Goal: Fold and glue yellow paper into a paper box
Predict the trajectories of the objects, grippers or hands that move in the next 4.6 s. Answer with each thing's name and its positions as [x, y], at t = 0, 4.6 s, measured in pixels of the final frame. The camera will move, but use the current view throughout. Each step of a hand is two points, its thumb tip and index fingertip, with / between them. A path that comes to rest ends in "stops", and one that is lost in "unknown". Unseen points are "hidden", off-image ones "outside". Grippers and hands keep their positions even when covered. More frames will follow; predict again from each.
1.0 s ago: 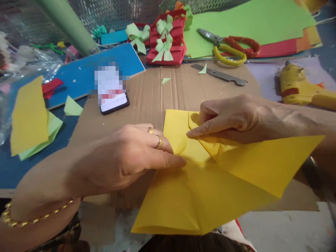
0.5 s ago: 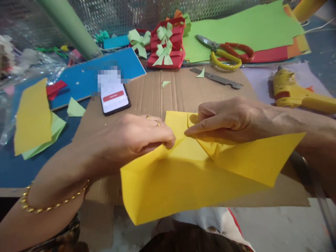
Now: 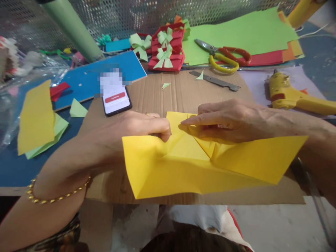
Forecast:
yellow folded paper sheet: [197, 160] [190, 147]
left hand: [155, 143]/[160, 146] [177, 132]/[178, 138]

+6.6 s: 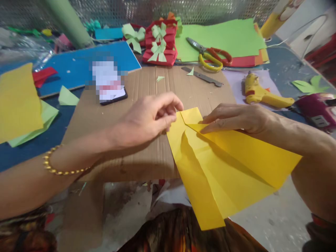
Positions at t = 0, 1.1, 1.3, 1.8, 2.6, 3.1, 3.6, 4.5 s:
yellow folded paper sheet: [218, 165] [206, 171] [204, 168] [204, 165] [210, 170] [204, 168] [207, 168] [210, 172]
left hand: [175, 119]/[184, 114] [177, 128]/[175, 130] [178, 128]/[175, 130] [177, 125]/[176, 130] [180, 123]/[179, 127] [176, 124]/[177, 127] [178, 123]/[178, 127] [179, 125]/[178, 127]
right hand: [217, 131]/[202, 138] [189, 134]/[189, 138] [193, 136]/[189, 138] [190, 133]/[187, 136] [183, 131]/[187, 137] [190, 138]/[187, 141] [186, 140]/[183, 140] [183, 142]/[181, 140]

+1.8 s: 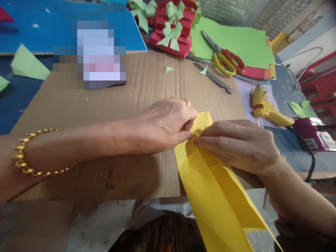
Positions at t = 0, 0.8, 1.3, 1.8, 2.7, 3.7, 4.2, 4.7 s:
yellow folded paper sheet: [216, 183] [223, 190] [216, 187] [220, 188] [223, 193] [220, 188] [219, 186] [212, 189]
left hand: [183, 129]/[181, 134] [187, 128]/[185, 131] [182, 128]/[183, 132] [185, 127]/[184, 131] [185, 129]/[183, 131] [186, 127]/[190, 131] [185, 149]/[185, 157] [185, 153]/[181, 163]
right hand: [202, 142]/[198, 145] [193, 138]/[196, 145] [201, 148]/[198, 151] [197, 151]/[193, 150] [195, 153]/[189, 149] [193, 159]/[195, 153] [187, 168]/[194, 153] [181, 161]/[189, 148]

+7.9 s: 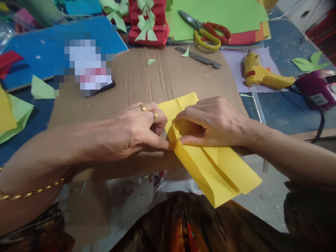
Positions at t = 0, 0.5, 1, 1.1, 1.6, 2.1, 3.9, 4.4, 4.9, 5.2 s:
yellow folded paper sheet: [207, 160] [208, 157] [208, 153] [208, 153] [207, 151] [205, 153] hidden [203, 151] [201, 151] [205, 150]
left hand: [160, 138]/[161, 142] [165, 131]/[176, 143] [166, 132]/[173, 144] [165, 131]/[173, 143] [163, 129]/[175, 138] [175, 118]/[186, 123] unknown
right hand: [175, 141]/[179, 127] [175, 142]/[179, 126] [174, 142]/[178, 125] [173, 142]/[175, 123] [193, 106]/[187, 104] [197, 106]/[184, 104] unknown

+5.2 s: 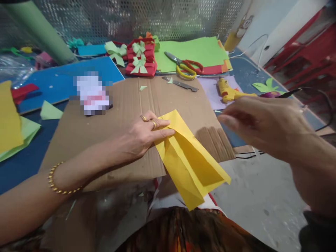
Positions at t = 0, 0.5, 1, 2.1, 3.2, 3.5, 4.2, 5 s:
yellow folded paper sheet: [188, 158] [189, 162] [190, 164] [194, 155] [178, 136] [183, 140] stops
left hand: [158, 133]/[174, 132] [160, 133]/[174, 133] [161, 133]/[173, 135] [157, 132]/[169, 136] [165, 136]/[158, 117] [164, 137]/[159, 125] [163, 136]/[160, 129] [165, 137]/[165, 127]
right hand: [221, 115]/[224, 121] [181, 133]/[188, 136] [177, 133]/[185, 133] [179, 125]/[179, 128] [170, 129]/[165, 113] [173, 127]/[165, 115] [177, 126]/[172, 123] [177, 126]/[168, 123]

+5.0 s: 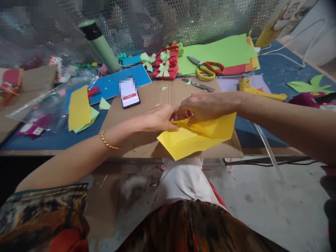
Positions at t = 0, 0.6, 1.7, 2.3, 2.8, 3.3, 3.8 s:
yellow folded paper sheet: [194, 136] [200, 137] [201, 138] [201, 140] [201, 139] [201, 139] [200, 143]
right hand: [189, 121]/[181, 118] [181, 122]/[177, 117] [181, 120]/[176, 119] [178, 122]/[177, 120] [177, 119]/[176, 124] [179, 120]/[176, 124] [181, 123]/[180, 126]

